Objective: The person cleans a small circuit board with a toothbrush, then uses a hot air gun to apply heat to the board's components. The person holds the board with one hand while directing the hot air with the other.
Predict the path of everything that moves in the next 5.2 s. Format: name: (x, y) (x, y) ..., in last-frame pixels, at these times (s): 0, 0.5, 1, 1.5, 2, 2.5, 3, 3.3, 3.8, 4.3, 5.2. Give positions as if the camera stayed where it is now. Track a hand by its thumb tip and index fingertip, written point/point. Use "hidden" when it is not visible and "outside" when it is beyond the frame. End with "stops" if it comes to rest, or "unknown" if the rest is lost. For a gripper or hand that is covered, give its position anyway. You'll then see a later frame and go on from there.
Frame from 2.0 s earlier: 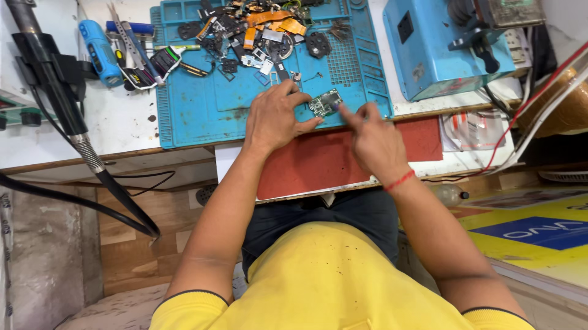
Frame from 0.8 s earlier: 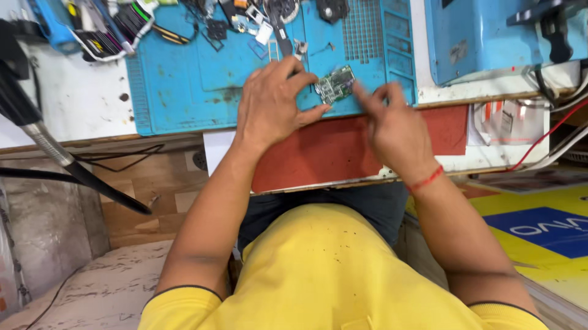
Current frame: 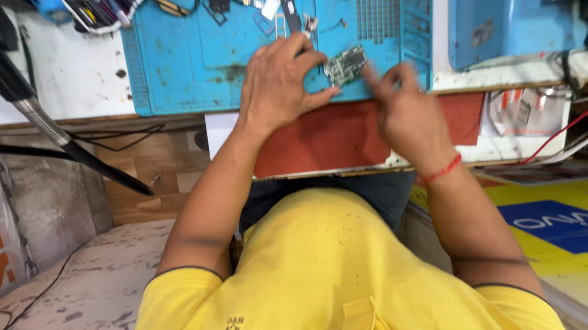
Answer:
purple and teal toothbrush: (365, 68) (346, 78) (345, 78) (342, 82) (329, 64) (368, 62) (356, 71) (336, 91) (338, 93) (346, 95) (346, 91)
right hand: (387, 102)/(366, 73) (370, 104)/(353, 80) (383, 100)/(354, 75) (372, 112)/(348, 82) (363, 105)/(338, 73) (380, 108)/(369, 72) (374, 110)/(361, 76) (354, 120)/(343, 87) (358, 116)/(344, 87) (374, 120)/(354, 90) (363, 118)/(352, 89)

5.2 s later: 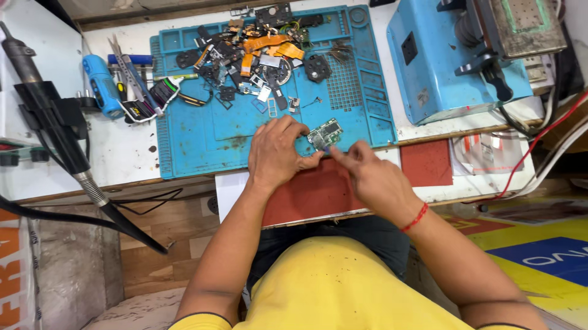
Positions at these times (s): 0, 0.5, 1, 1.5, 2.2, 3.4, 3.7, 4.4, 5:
purple and teal toothbrush: (326, 148) (321, 150) (322, 150) (324, 149) (332, 138) (334, 129) (330, 144) (339, 136) (336, 132)
left hand: (318, 155)/(303, 132) (316, 159)/(304, 136) (318, 157)/(302, 132) (321, 156)/(304, 135) (313, 152)/(314, 148) (319, 149)/(308, 145) (321, 152)/(318, 151) (322, 156)/(306, 134) (324, 154)/(308, 132)
right hand: (343, 168)/(331, 146) (341, 174)/(327, 148) (340, 169)/(327, 145) (347, 173)/(330, 151) (351, 163)/(335, 140) (353, 155)/(339, 133) (350, 161)/(334, 143) (357, 159)/(340, 139) (354, 157)/(338, 137)

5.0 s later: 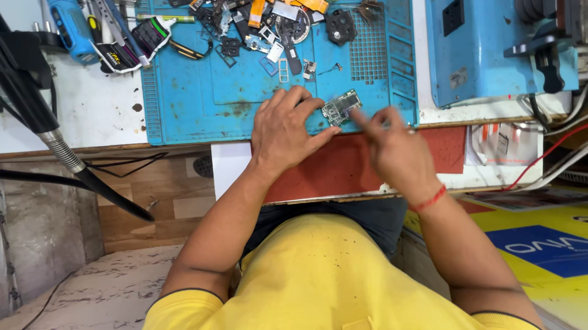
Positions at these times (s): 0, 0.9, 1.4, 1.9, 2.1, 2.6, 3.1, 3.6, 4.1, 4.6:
purple and teal toothbrush: (350, 110) (337, 124) (345, 120) (322, 115) (315, 134) (322, 126) (320, 130) (323, 126) stops
left hand: (335, 134)/(319, 106) (333, 134)/(320, 106) (332, 128)/(321, 105) (334, 107)/(316, 119) (328, 103)/(318, 120) (339, 117)/(327, 119) (339, 120)/(325, 123) (338, 120)/(324, 124) stops
right hand: (367, 140)/(353, 116) (358, 151)/(346, 126) (363, 154)/(353, 120) (328, 143)/(339, 105) (347, 175)/(349, 158) (425, 320)/(431, 324) (418, 325)/outside (404, 308)/(412, 311) (396, 305)/(396, 303) (409, 290)/(408, 283)

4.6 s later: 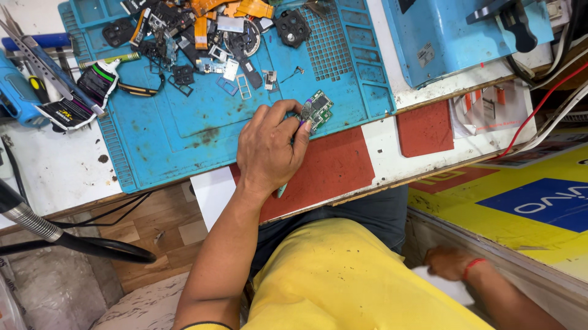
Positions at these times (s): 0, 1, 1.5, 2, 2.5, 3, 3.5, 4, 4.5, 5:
purple and teal toothbrush: (298, 134) (295, 135) (294, 135) (294, 140) (306, 136) (339, 128) (336, 134) (342, 122) (343, 118) (342, 126)
small green circuit board: (316, 109) (316, 108) (314, 110) (317, 115) (310, 110) (306, 116) (308, 121) (307, 113) (304, 113) (303, 117)
left hand: (309, 124)/(298, 133) (309, 123)/(297, 130) (308, 124)/(297, 133) (309, 123)/(299, 130) (320, 138)/(310, 128) (308, 141)/(286, 117) (307, 142)/(287, 122) (301, 136)/(286, 112) (300, 142)/(294, 134) (304, 138)/(286, 114)
right hand: (431, 272)/(429, 264) (556, 121)/(573, 115) unknown

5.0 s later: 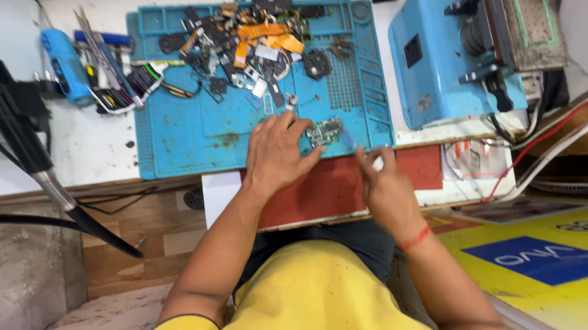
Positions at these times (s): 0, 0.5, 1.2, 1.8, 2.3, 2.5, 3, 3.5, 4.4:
purple and teal toothbrush: (356, 147) (343, 159) (344, 158) (358, 148) (345, 157) (358, 150) (340, 158) (346, 155) (338, 152)
small green circuit board: (324, 132) (329, 132) (333, 131) (332, 134) (340, 127) (339, 128) stops
left hand: (322, 151)/(310, 127) (325, 154)/(310, 130) (324, 153)/(316, 126) (324, 154)/(318, 130) (327, 147)/(323, 125) (326, 147)/(325, 128) (325, 150)/(325, 145) (330, 149)/(323, 123) (326, 149)/(317, 125)
right hand: (368, 174)/(357, 149) (362, 173)/(350, 151) (366, 176)/(353, 155) (369, 171)/(359, 149) (371, 179)/(358, 150) (370, 171)/(362, 146) (363, 173)/(353, 145) (367, 179)/(358, 146) (360, 172)/(346, 142)

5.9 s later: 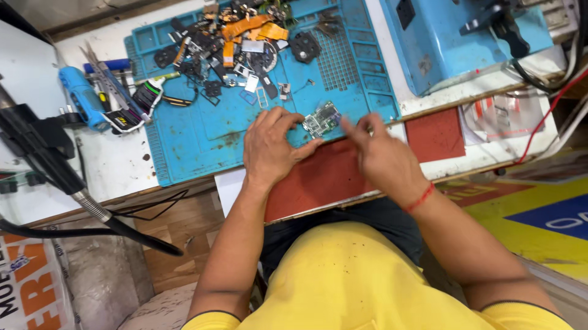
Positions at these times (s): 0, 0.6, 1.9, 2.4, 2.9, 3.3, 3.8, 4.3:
purple and teal toothbrush: (342, 120) (325, 144) (332, 125) (325, 141) (325, 136) (327, 142) (329, 138) (355, 96)
left hand: (319, 143)/(302, 123) (316, 146)/(300, 123) (316, 142)/(295, 121) (316, 144)/(297, 119) (315, 143)/(296, 119) (313, 146)/(295, 122) (316, 143)/(297, 117) (67, 192)/(95, 168)
right hand: (357, 159)/(340, 131) (356, 163)/(334, 135) (357, 146)/(337, 122) (348, 152)/(331, 129) (352, 149)/(332, 130) (355, 149)/(334, 129) (355, 154)/(333, 135) (363, 126)/(377, 88)

